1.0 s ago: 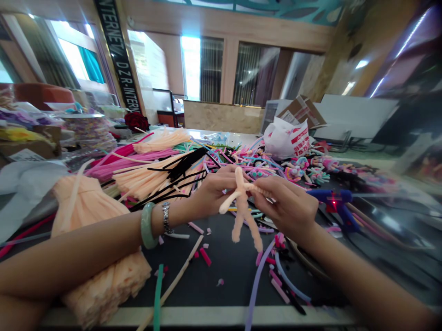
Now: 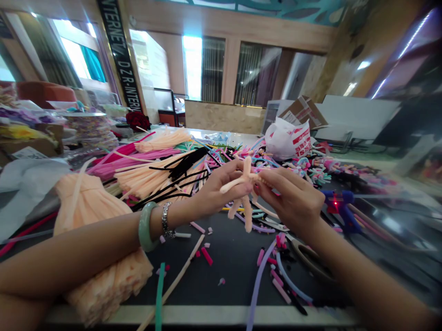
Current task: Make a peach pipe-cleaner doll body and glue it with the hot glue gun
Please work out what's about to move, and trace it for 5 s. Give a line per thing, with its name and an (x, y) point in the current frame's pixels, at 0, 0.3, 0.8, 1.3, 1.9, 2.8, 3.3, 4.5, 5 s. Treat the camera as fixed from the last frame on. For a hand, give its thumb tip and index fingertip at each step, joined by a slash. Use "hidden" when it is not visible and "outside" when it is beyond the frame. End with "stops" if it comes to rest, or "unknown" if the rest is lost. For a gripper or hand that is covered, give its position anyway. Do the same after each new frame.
peach pipe-cleaner doll body: (247, 187) (245, 186) (245, 187) (245, 188) (241, 192) (238, 196) (239, 199) (243, 199) (242, 198)
left hand: (253, 187)/(253, 179) (254, 176)/(250, 184) (252, 175)/(250, 182) (253, 176)/(248, 182) (253, 178)/(248, 177) (250, 186)/(250, 177) (249, 190)/(248, 179) (257, 190)/(250, 179) (252, 191)/(248, 180)
right hand: (259, 184)/(256, 180) (258, 188)/(254, 183) (258, 184)/(255, 180) (259, 183)/(254, 180) (257, 187)/(253, 182) (250, 198)/(241, 186) (246, 197)/(248, 195) (250, 187)/(255, 193) (248, 188)/(250, 197)

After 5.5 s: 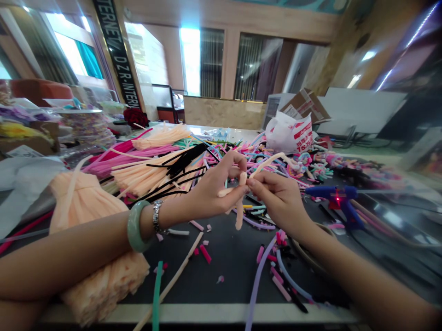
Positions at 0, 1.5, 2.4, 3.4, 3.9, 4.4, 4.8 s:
peach pipe-cleaner doll body: (241, 194) (241, 191) (242, 185) (252, 181) (250, 180) (245, 184) (247, 180)
left hand: (249, 188)/(246, 174) (246, 181)/(243, 189) (247, 180)/(244, 185) (258, 197)/(258, 178) (253, 191)/(254, 183) (249, 191)/(244, 194) (251, 191)/(249, 170)
right hand: (249, 182)/(247, 191) (252, 183)/(247, 180) (252, 182)/(249, 185) (267, 173)/(263, 180) (263, 175)/(259, 181) (258, 179)/(252, 182) (257, 175)/(252, 179)

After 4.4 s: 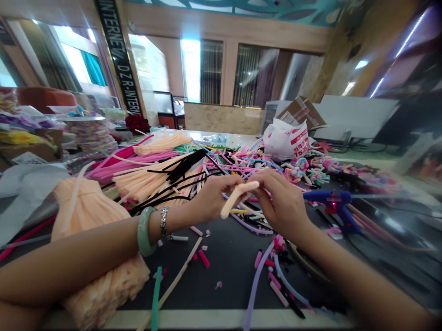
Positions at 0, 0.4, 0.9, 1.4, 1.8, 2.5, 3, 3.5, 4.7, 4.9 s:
peach pipe-cleaner doll body: (242, 190) (244, 186) (242, 197) (238, 201) (237, 204) (236, 204) (236, 203) (236, 201) (241, 195) (242, 196)
left hand: (245, 197)/(241, 199) (248, 197)/(245, 177) (248, 200)/(251, 183) (247, 192)/(246, 188) (246, 188)/(241, 190) (243, 187)/(240, 190) (245, 187)/(240, 189) (245, 183)/(243, 179) (247, 192)/(247, 181) (247, 194)/(248, 181)
right hand: (253, 185)/(248, 188) (253, 182)/(249, 186) (251, 186)/(247, 190) (249, 190)/(242, 192) (246, 193)/(242, 197) (244, 193)/(241, 194) (243, 194)/(241, 195) (242, 193)/(243, 198) (247, 188)/(248, 179) (248, 187)/(248, 176)

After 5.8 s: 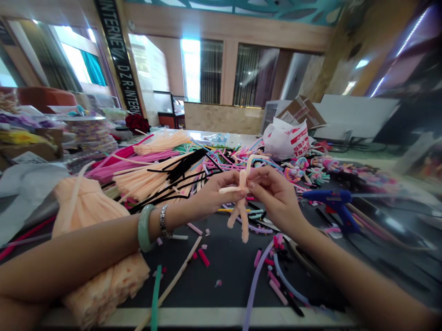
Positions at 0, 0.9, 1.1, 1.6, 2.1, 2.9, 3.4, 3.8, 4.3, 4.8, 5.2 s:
peach pipe-cleaner doll body: (242, 195) (238, 192) (239, 192) (240, 193) (244, 192) (248, 190) (247, 183) (243, 180) (240, 186) (239, 190) (236, 190)
left hand: (249, 193)/(246, 190) (248, 189)/(244, 188) (249, 195)/(243, 189) (250, 200)/(239, 188) (247, 203)/(240, 173) (247, 200)/(252, 181) (250, 182)/(251, 180) (246, 171)/(250, 175) (246, 179)/(248, 185) (247, 185)/(245, 187) (246, 186)/(243, 174)
right hand: (250, 184)/(250, 181) (249, 188)/(243, 181) (250, 187)/(243, 185) (252, 188)/(245, 185) (256, 184)/(248, 183) (257, 179)/(251, 180) (259, 177)/(254, 173) (253, 165)/(250, 162) (252, 175)/(244, 175) (250, 178)/(245, 180) (248, 180)/(243, 183)

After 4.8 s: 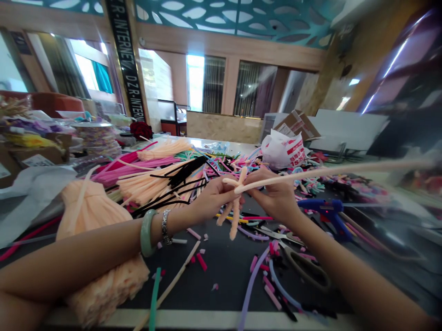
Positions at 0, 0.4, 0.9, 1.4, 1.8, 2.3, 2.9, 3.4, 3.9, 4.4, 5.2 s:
peach pipe-cleaner doll body: (237, 196) (234, 196) (232, 192) (232, 191) (232, 191) (242, 210) (247, 215) (241, 203) (239, 195) (230, 189) (234, 192)
left hand: (245, 192)/(243, 193) (243, 193)/(241, 181) (238, 185)/(236, 186) (237, 183)/(231, 184) (238, 183)/(231, 184) (251, 211)/(237, 190) (252, 214)/(241, 190) (248, 204)/(236, 184) (244, 194)/(240, 179) (237, 183)/(230, 174) (240, 189)/(228, 175)
right hand: (247, 185)/(242, 187) (246, 188)/(241, 190) (240, 189)/(240, 186) (239, 186)/(236, 188) (248, 183)/(241, 182) (246, 197)/(242, 195) (249, 189)/(249, 187) (249, 191)/(254, 190) (244, 194)/(246, 183) (249, 230)/(233, 198) (239, 191)/(242, 196)

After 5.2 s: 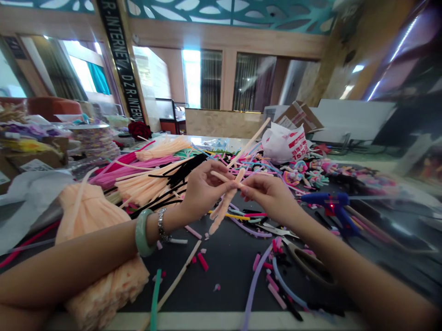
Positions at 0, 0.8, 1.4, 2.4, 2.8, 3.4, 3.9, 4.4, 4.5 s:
peach pipe-cleaner doll body: (233, 189) (233, 191) (241, 189) (247, 186) stops
left hand: (240, 186)/(227, 172) (239, 183)/(226, 166) (240, 188)/(229, 166) (243, 190)/(232, 177) (244, 193)/(233, 179) (237, 184)/(234, 182) (243, 199)/(245, 191) (242, 188)/(242, 190) (241, 186)/(242, 189)
right hand: (239, 188)/(241, 194) (228, 199)/(227, 189) (239, 188)/(236, 189) (251, 180)/(247, 196) (249, 180)/(247, 192) (251, 178)/(250, 190) (250, 179)/(248, 192) (247, 180)/(246, 190) (248, 181)/(245, 188)

